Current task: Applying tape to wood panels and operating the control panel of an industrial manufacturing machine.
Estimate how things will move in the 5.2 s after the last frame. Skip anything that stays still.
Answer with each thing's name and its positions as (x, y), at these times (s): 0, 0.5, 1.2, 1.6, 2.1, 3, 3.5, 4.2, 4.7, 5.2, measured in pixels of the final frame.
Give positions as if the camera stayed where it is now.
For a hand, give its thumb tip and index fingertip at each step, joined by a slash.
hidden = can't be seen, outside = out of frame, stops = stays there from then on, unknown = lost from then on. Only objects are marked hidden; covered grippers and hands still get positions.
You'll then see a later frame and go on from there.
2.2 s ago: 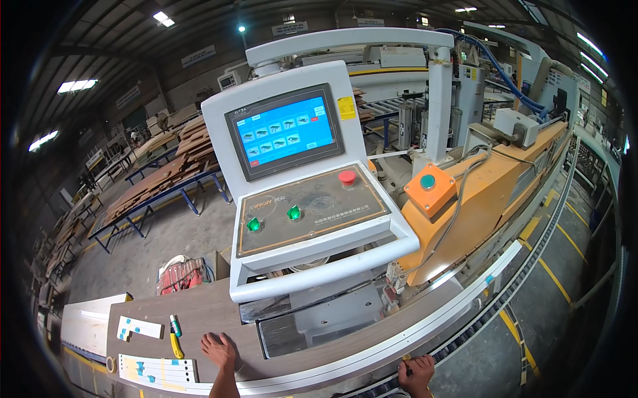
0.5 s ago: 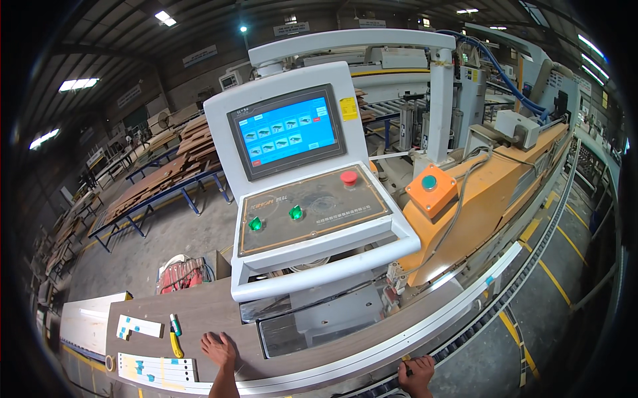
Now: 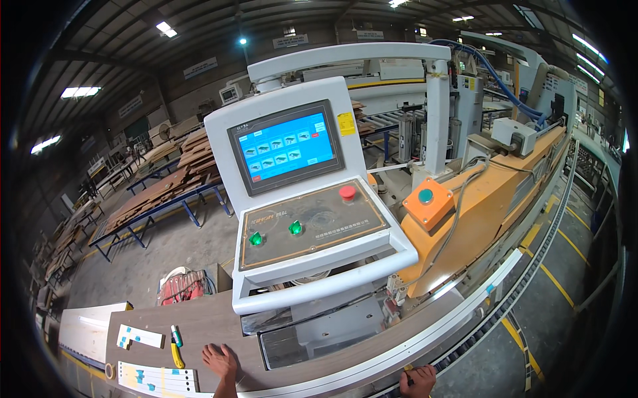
small dark hand tool with a yellowish tip: (410, 376) (410, 376) (410, 374) (410, 376) (411, 376) hidden hidden (329, 370) outside outside
left hand: (223, 347)/(210, 346) (223, 347)/(210, 346) (221, 346)/(208, 345) (221, 347)/(208, 345) (220, 347)/(207, 346) (227, 348)/(213, 347) (228, 346)/(214, 344) (216, 344)/(213, 341) outside unknown
right hand: (406, 374)/(408, 372) (406, 375)/(408, 370) (404, 375)/(408, 374) (405, 376)/(408, 375) (405, 375)/(408, 375) (289, 173)/(275, 144) (290, 166)/(280, 140) (314, 368)/(305, 361) outside (128, 397)/(128, 395)

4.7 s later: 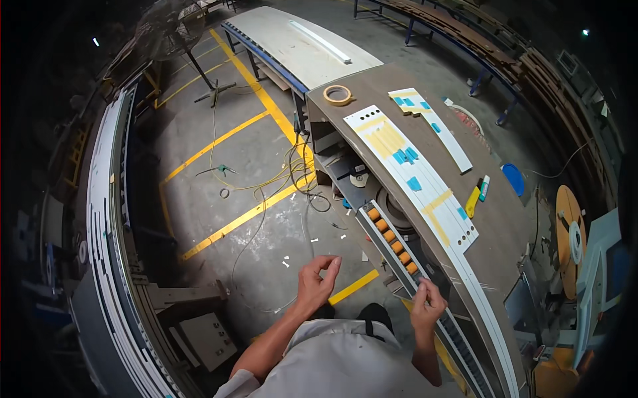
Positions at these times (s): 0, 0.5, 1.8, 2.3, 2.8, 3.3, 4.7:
small dark hand tool with a yellowish tip: (427, 297) (351, 154) hidden hidden hidden hidden (574, 195)
left hand: (341, 265)/(342, 261) (236, 231)/(237, 239) (291, 88)/(289, 94) (343, 85)/(338, 87) (391, 73)/(386, 74) (430, 83)/(427, 84) (553, 181)/(551, 180)
right hand: (423, 284)/(423, 278) (348, 149)/(347, 146) (359, 86)/(377, 85) (371, 82)/(380, 84) (439, 87)/(440, 88) (485, 108)/(484, 110) (575, 193)/(573, 195)

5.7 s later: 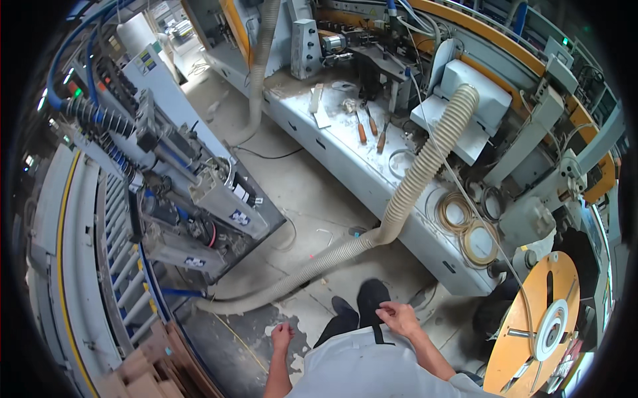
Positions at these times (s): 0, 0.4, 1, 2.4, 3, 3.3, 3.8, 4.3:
left hand: (287, 322)/(291, 326) (285, 291)/(284, 296) (260, 180)/(263, 186) (266, 156)/(263, 159) (281, 160)/(280, 165) (281, 162)/(280, 167) (286, 166)/(286, 171) (286, 166)/(286, 170)
right hand: (378, 313)/(381, 306) (346, 226)/(349, 225) (337, 139)/(341, 142) (457, 93)/(464, 97) (464, 100)/(467, 100) (456, 96)/(458, 94) stops

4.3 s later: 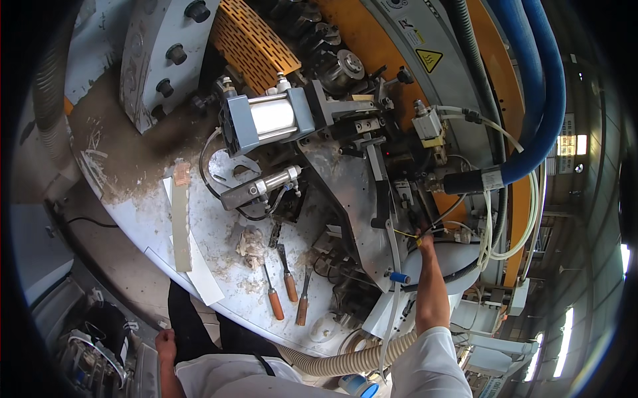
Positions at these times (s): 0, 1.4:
left hand: (172, 329)/(174, 331) (166, 275)/(133, 244)

